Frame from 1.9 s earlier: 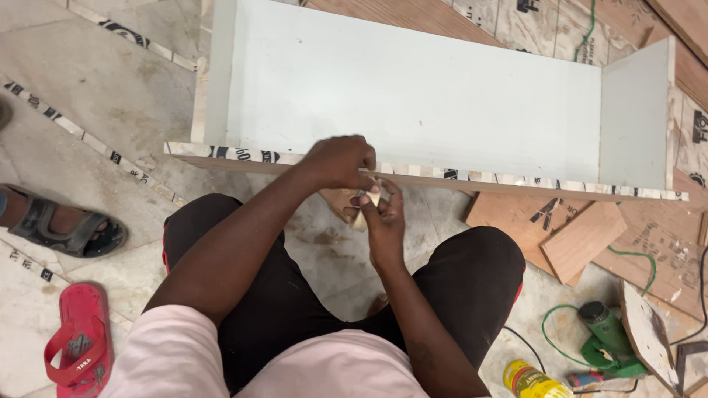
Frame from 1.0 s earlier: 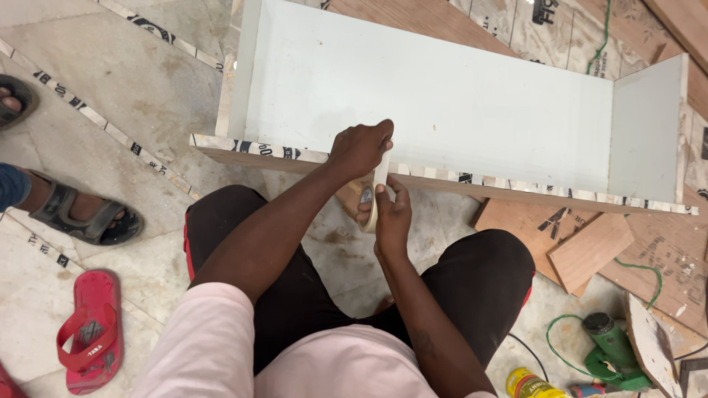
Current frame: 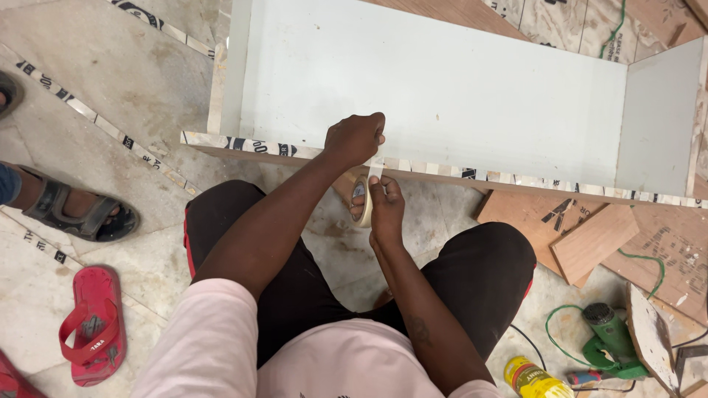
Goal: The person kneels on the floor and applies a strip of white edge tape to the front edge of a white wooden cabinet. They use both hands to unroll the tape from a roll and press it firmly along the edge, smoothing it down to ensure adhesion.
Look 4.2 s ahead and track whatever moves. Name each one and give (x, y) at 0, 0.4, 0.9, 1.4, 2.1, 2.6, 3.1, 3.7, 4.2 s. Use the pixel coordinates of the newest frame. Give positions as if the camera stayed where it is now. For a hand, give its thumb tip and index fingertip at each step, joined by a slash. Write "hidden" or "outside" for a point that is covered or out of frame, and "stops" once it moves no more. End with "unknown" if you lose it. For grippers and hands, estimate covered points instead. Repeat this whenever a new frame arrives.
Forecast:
roll of cream masking tape: (362, 202) (361, 206) (359, 206) (353, 208) (352, 211) (349, 228) (332, 213) (332, 220) (330, 225)
left hand: (380, 140)/(373, 139) (379, 164)/(360, 158) (372, 177)/(367, 161) (360, 176)/(360, 165) (358, 169)/(359, 164) (353, 182)/(361, 149) (346, 186)/(334, 178) (347, 145)/(334, 147) (345, 150)/(332, 153)
right hand: (373, 178)/(369, 180) (369, 175)/(364, 179) (371, 180)/(369, 178) (366, 186)/(362, 183) (373, 195)/(363, 194) (347, 211)/(356, 198) (329, 194)/(349, 166) (334, 197)/(336, 189) (335, 197)/(334, 199)

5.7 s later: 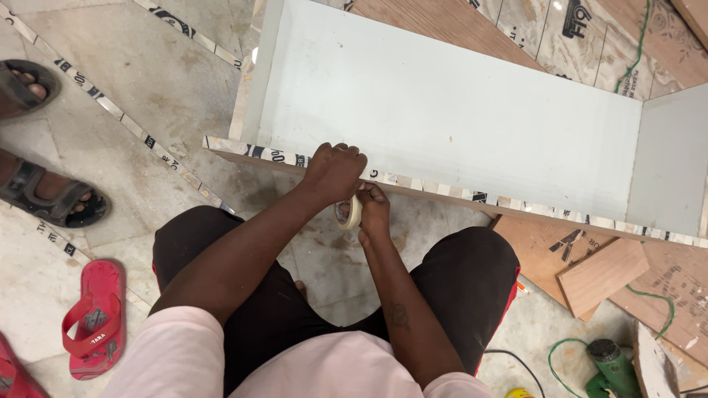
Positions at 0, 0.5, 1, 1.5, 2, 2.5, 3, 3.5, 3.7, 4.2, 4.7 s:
roll of cream masking tape: (348, 211) (334, 224) (318, 224) (325, 220) (323, 231) (318, 233) (319, 226) (316, 224) (316, 222) (317, 221) (307, 229)
left hand: (359, 185)/(350, 172) (346, 173)/(349, 170) (328, 193)/(320, 175) (334, 189)/(324, 188) (341, 160)/(333, 162) (339, 160)/(332, 159) (337, 166)/(328, 167) (328, 182)/(314, 171) (336, 177)/(324, 173) (323, 195)/(317, 182) (315, 187)/(317, 183)
right hand: (360, 187)/(355, 184) (353, 203)/(345, 202) (311, 219)/(331, 193) (321, 207)/(353, 181) (329, 208)/(329, 201) (326, 207)/(318, 211) (326, 201)/(318, 208) (320, 190)/(311, 197) (321, 190)/(311, 196) (326, 195)/(319, 195) (325, 200)/(317, 201)

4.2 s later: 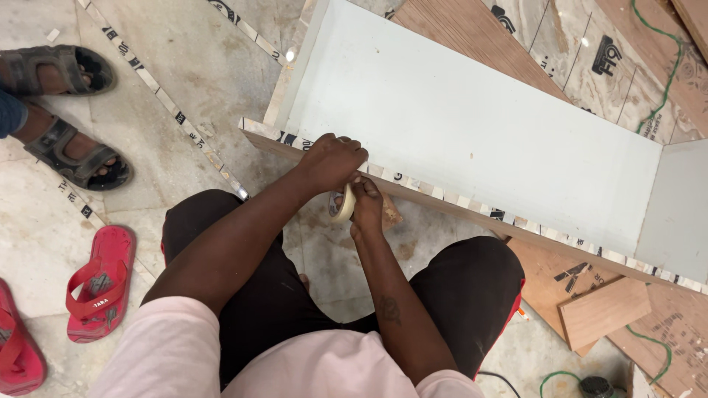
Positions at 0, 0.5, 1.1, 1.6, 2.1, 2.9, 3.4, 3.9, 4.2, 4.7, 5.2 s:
roll of cream masking tape: (342, 203) (329, 210) (334, 217) (287, 167) (345, 161) (412, 183) (449, 184) (388, 202) (316, 214) (301, 214) (274, 197)
left hand: (353, 178)/(350, 164) (347, 170)/(349, 165) (342, 163)/(341, 139) (236, 116)/(221, 105) (272, 164)/(256, 159) (367, 194)/(367, 193) (318, 161)/(314, 161) (267, 122)/(260, 137) (242, 138)/(240, 132) (228, 122)/(224, 113) (286, 183)/(282, 168)
right hand: (355, 179)/(348, 178) (352, 185)/(343, 184) (335, 192)/(335, 190) (268, 186)/(271, 168) (338, 179)/(335, 162) (400, 195)/(410, 183) (432, 192)/(445, 183) (372, 204)/(382, 191) (306, 211)/(313, 194) (293, 207)/(301, 189) (279, 199)/(293, 171)

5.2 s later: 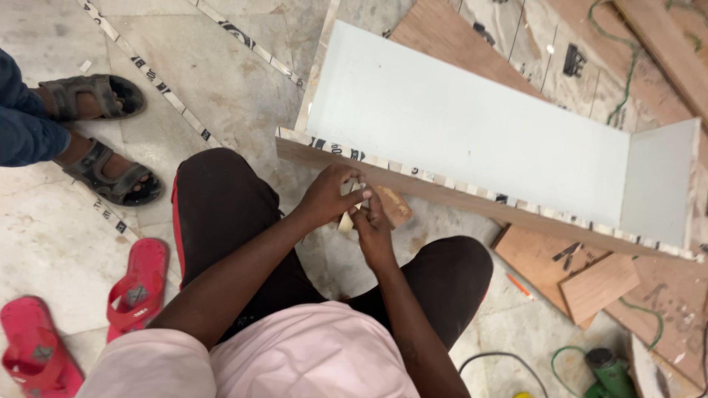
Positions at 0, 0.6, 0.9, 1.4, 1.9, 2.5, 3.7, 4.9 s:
roll of cream masking tape: (352, 207) (370, 176) (367, 179) (371, 176) (370, 176) (371, 177) (366, 178) (378, 213)
left hand: (369, 192)/(359, 179) (383, 137)/(376, 138) (400, 117)/(392, 117) (410, 114)/(401, 113) (408, 114)/(399, 113) (394, 140)/(386, 135) (385, 144)/(388, 134) (380, 132)/(391, 128)
right hand: (355, 209)/(363, 182) (371, 165)/(392, 152) (380, 157)/(378, 154) (388, 155)/(380, 157) (387, 154)/(378, 157) (386, 151)/(377, 156) (381, 158)/(378, 155) (396, 197)/(396, 193)

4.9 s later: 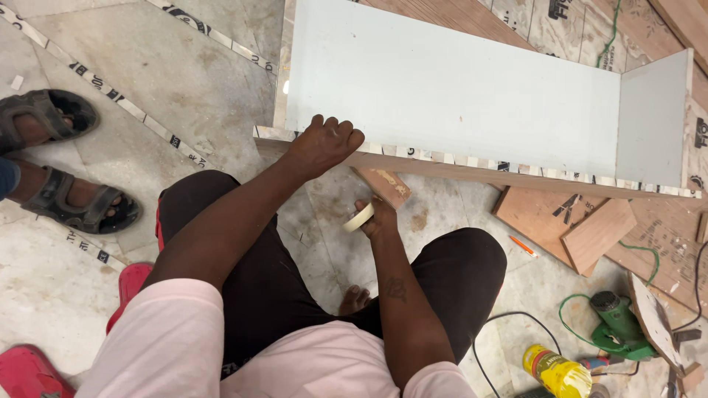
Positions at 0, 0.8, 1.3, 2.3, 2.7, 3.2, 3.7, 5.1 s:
roll of cream masking tape: (360, 217) (326, 192) (314, 197) (314, 192) (315, 190) (314, 190) (306, 197) (296, 216)
left hand: (336, 143)/(345, 137) (331, 176)/(321, 167) (328, 126)/(320, 128) (327, 116)/(320, 119) (326, 146)/(322, 136) (335, 155)/(322, 149) (312, 164)/(310, 150) (297, 198)/(292, 190)
right hand: (374, 197)/(373, 192) (321, 181)/(334, 152) (319, 172)/(323, 164) (321, 163)/(317, 169) (320, 162)/(316, 168) (319, 162)/(315, 166) (316, 171)/(312, 171) (290, 211)/(301, 182)

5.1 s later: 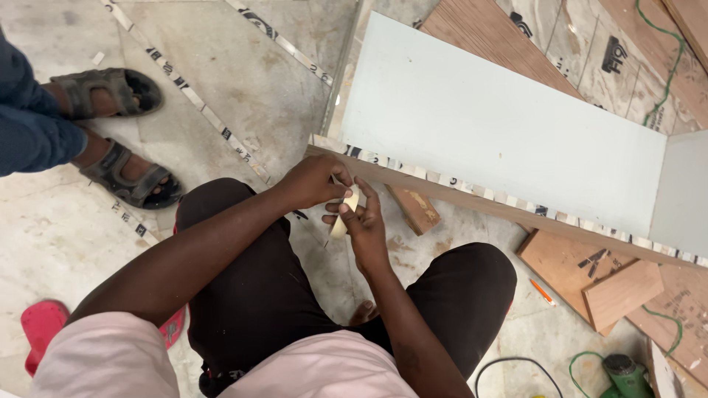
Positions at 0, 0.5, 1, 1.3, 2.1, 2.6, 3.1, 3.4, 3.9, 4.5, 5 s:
roll of cream masking tape: (345, 211) (342, 210) (329, 209) (329, 207) (327, 208) (329, 207) (330, 206) (329, 200) (330, 202) (324, 200) (324, 199)
left hand: (350, 193)/(347, 184) (350, 181)/(342, 178) (351, 142)/(344, 145) (353, 141)/(345, 141) (351, 138)/(344, 140) (353, 138)/(346, 140) (345, 157)/(339, 152) (345, 158)/(344, 142) (347, 172)/(340, 164) (334, 173)/(341, 158) (340, 162)/(340, 155)
right hand: (342, 205)/(356, 179) (339, 197)/(371, 174) (337, 184)/(340, 181) (339, 183)/(338, 182) (338, 182)/(334, 184) (340, 182)/(335, 183) (339, 180)/(332, 185) (340, 174)/(333, 178) (341, 176)/(334, 180) (340, 177)/(336, 176) (341, 176)/(335, 174)

